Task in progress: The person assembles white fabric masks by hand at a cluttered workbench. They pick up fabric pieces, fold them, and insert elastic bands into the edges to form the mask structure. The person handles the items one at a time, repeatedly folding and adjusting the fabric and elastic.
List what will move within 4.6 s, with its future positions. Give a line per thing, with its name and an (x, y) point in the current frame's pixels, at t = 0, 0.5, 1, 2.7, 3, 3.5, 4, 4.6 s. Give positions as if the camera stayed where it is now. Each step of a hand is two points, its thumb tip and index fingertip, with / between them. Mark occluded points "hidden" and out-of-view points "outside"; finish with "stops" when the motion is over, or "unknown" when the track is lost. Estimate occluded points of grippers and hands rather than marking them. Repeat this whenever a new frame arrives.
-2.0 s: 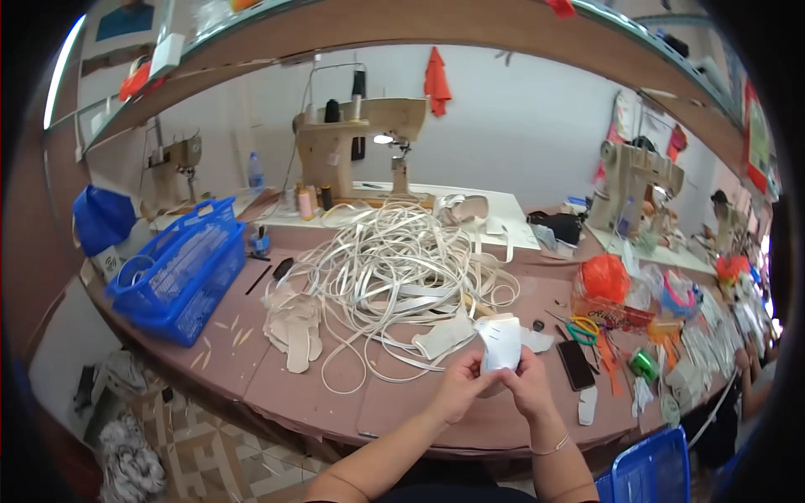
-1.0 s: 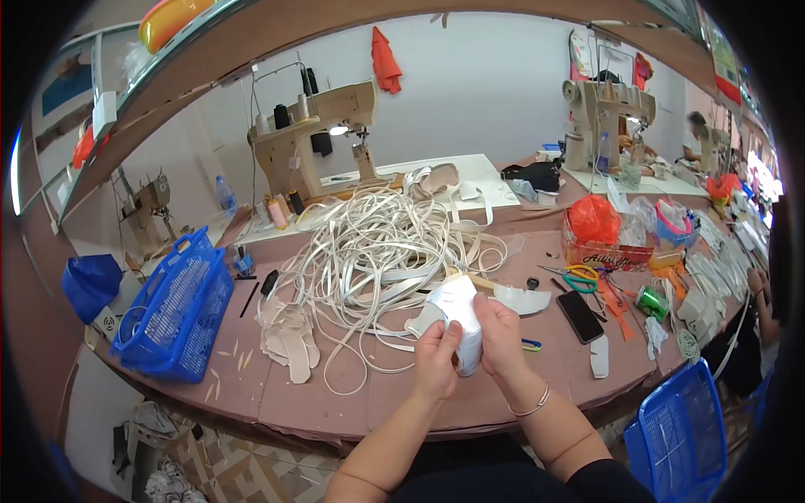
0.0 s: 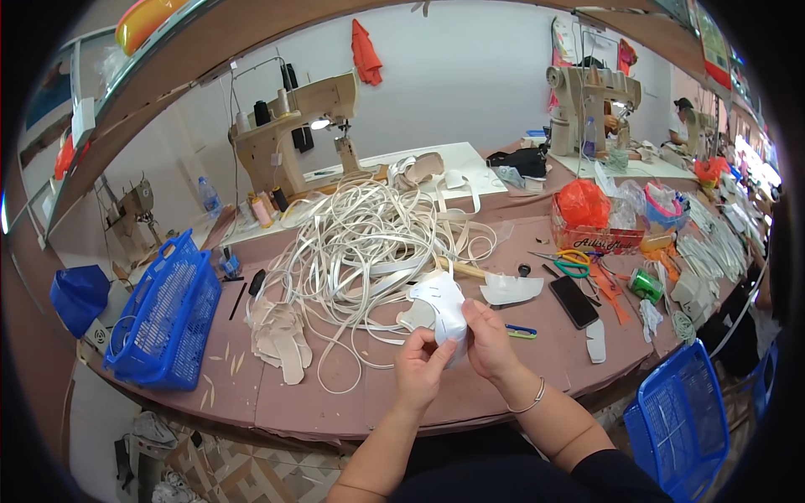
white fabric piece with beige lining: (444, 312) (453, 307) (446, 325) (428, 360) (336, 346) hidden hidden hidden
white fabric piece with beige lining: (416, 316) (416, 316) (416, 316) (416, 316) (416, 316) (416, 316) (433, 288) (436, 364)
left hand: (451, 343)/(445, 340) (459, 352)/(451, 351) (438, 344)/(435, 340) (407, 344)/(421, 342) (352, 369)/(348, 370) (330, 348)/(311, 340) (434, 310)/(418, 280) (393, 368)/(386, 350)
right hand: (471, 299)/(450, 308) (480, 294)/(460, 302) (456, 320)/(445, 319) (440, 358)/(442, 360) (429, 350)/(424, 346) (448, 391)/(451, 384) (453, 379)/(457, 376) (519, 363)/(522, 361)

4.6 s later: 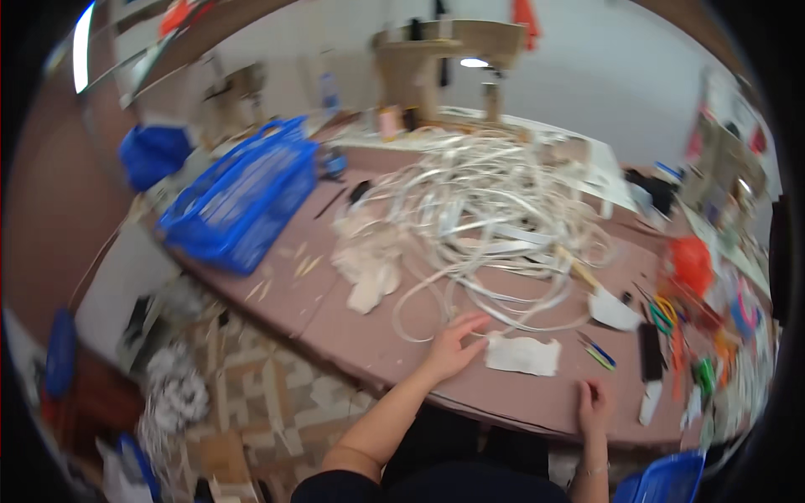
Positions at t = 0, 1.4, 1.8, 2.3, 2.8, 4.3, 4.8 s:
white fabric piece with beige lining: (522, 355) (522, 355) (522, 355) (543, 368) (547, 365) (529, 366) (526, 377)
pale yellow tapered strip: hidden hidden (529, 380) (566, 384) (581, 381) (562, 406) (525, 375)
pale yellow tapered strip: hidden hidden (505, 362) (532, 375) hidden (384, 348) (384, 348)
left hand: (476, 337)/(476, 316) (480, 364)/(478, 361) (526, 405)/(530, 399) (528, 379)/(530, 351) (546, 389)/(555, 349) (515, 360)/(525, 354) (521, 365)/(529, 365)
right hand: (584, 384)/(586, 384) (514, 374)/(518, 364) (538, 388)/(536, 383) (578, 386)/(576, 378) (594, 382)/(594, 372) (576, 403)/(575, 392) (540, 374)/(541, 365)

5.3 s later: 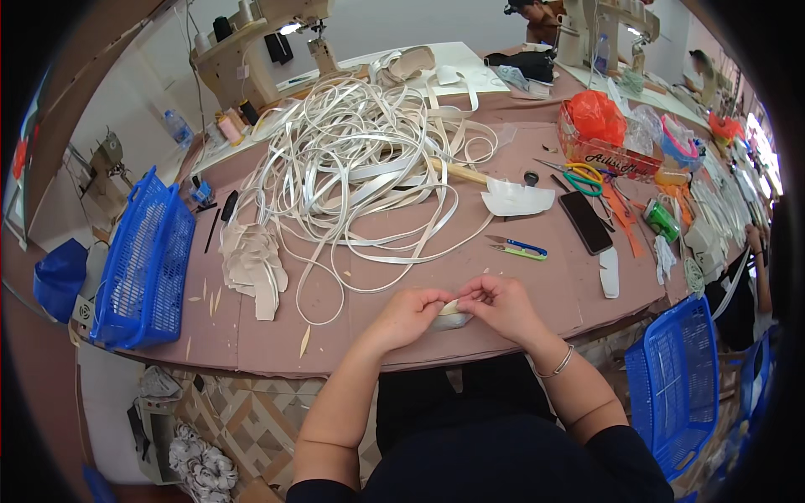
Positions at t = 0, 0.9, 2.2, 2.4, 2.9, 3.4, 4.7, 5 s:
white fabric piece with beige lining: (450, 318) (457, 316) (464, 323) (475, 308) (416, 270) (407, 272) (409, 280) (403, 289)
pale yellow tapered strip: (450, 307) (458, 305) (462, 314) (472, 302) (438, 279) (431, 289) (434, 297) (435, 302)
left hand: (441, 303)/(453, 298) (450, 314)/(452, 303) (452, 321)/(458, 311) (464, 308)/(469, 289) (432, 293)/(417, 263) (421, 294)/(413, 284) (418, 298)/(389, 275) (417, 298)/(370, 259)
right hand: (461, 305)/(462, 295) (472, 309)/(472, 297) (482, 319)/(485, 294) (484, 311)/(479, 288) (449, 295)/(445, 278) (439, 300)/(434, 287) (441, 309)/(435, 297) (442, 313)/(435, 300)

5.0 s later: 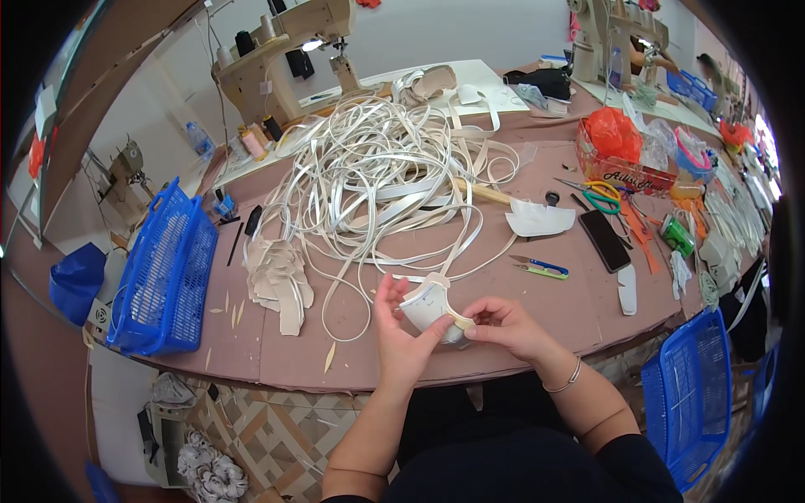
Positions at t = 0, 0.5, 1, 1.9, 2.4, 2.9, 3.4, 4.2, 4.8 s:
white fabric piece with beige lining: (431, 308) (453, 315) (462, 339) (479, 316) (488, 303) stops
pale yellow tapered strip: (462, 321) (477, 304) (472, 310) (462, 321) hidden hidden hidden hidden hidden
small white adhesive patch: (626, 289) (626, 289) (626, 289) (626, 289) (624, 289) (555, 300) (635, 258) (635, 293) (645, 286)
glossy white backing paper: hidden hidden hidden hidden hidden hidden (556, 270) (614, 295) (626, 295)
white sheet of adhesive patches: (540, 220) (540, 220) (540, 220) (540, 220) (540, 220) (540, 220) (540, 220) (544, 220) (559, 220)
left hand: (444, 316)/(399, 278) (467, 324)/(462, 301) (485, 344)/(473, 332) (451, 336)/(454, 328) (423, 334)/(439, 327) (554, 351)/(562, 318) (540, 299)/(534, 273) (532, 254)/(510, 221) (529, 228)/(526, 217)
right hand: (468, 331)/(462, 319) (484, 313)/(481, 305) (480, 355)/(486, 325) (582, 293)/(590, 281) (625, 311)/(628, 304) (570, 335)/(571, 331) (636, 284)/(635, 284) (628, 294)/(655, 272) (572, 245)/(579, 227)

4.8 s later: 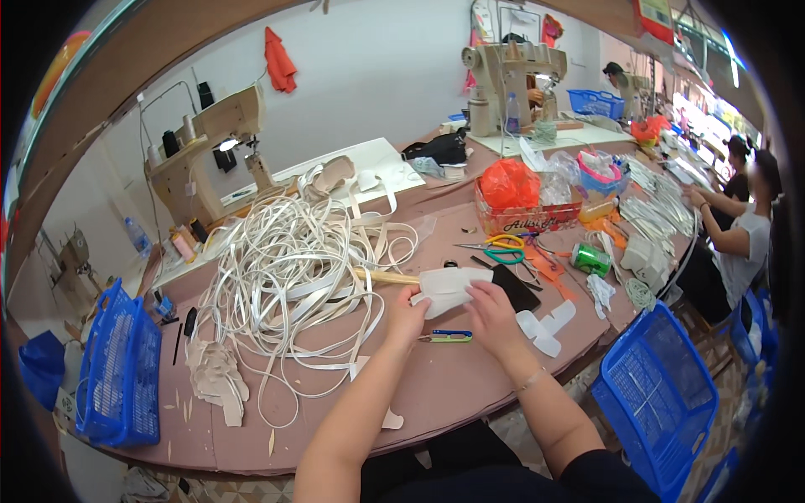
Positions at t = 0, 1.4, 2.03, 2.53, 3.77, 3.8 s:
white fabric piece with beige lining: (366, 373) (366, 373) (362, 378) (334, 367) (299, 376) (299, 376)
pale yellow tapered strip: hidden hidden hidden (348, 361) (332, 386) (332, 386)
white sheet of adhesive patches: (453, 288) (430, 317) stops
glossy white notched patch: hidden (428, 370) (438, 363) (426, 361) (357, 384) (355, 384)
left hand: (430, 300)/(427, 290) (439, 388)/(437, 367) (415, 408)/(387, 377) (349, 367)/(342, 349) (342, 400)/(333, 377) (342, 400)/(334, 377)
right hand: (470, 308)/(473, 290) (463, 364)/(453, 343) (454, 359)/(451, 357) (435, 353)/(430, 346) unknown

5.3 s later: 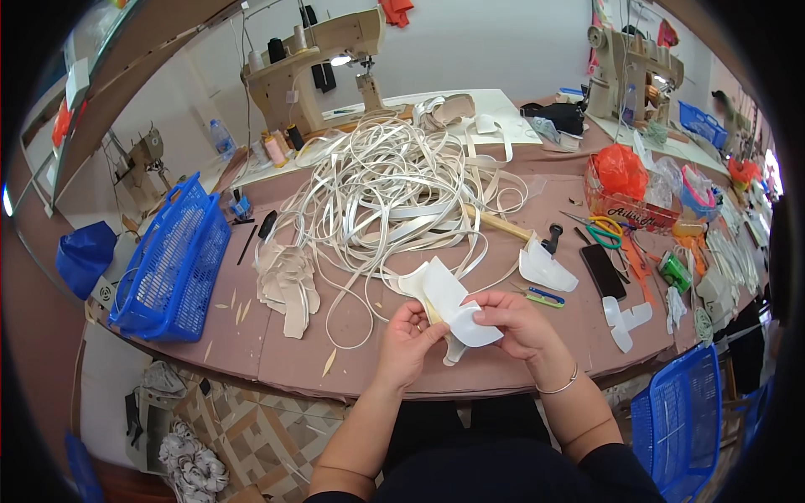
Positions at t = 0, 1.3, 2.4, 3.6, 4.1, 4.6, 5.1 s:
pale yellow tapered strip: (433, 313) (433, 312) (427, 321) (425, 317) (417, 315) (416, 318) (426, 316)
glossy white notched patch: (457, 306) (458, 306) (450, 319) (445, 323) (438, 325) (435, 327) (442, 315)
left hand: (445, 323)/(436, 305) (441, 326)/(435, 304) (446, 325)/(437, 308) (443, 319)/(431, 304) (435, 316)/(426, 300) (431, 315)/(426, 305) (440, 316)/(434, 304)
right hand: (477, 315)/(465, 304) (474, 320)/(469, 308) (469, 321)/(473, 300) (455, 322)/(462, 316) (444, 323)/(450, 318) (445, 314)/(453, 309) (447, 306)/(453, 299)

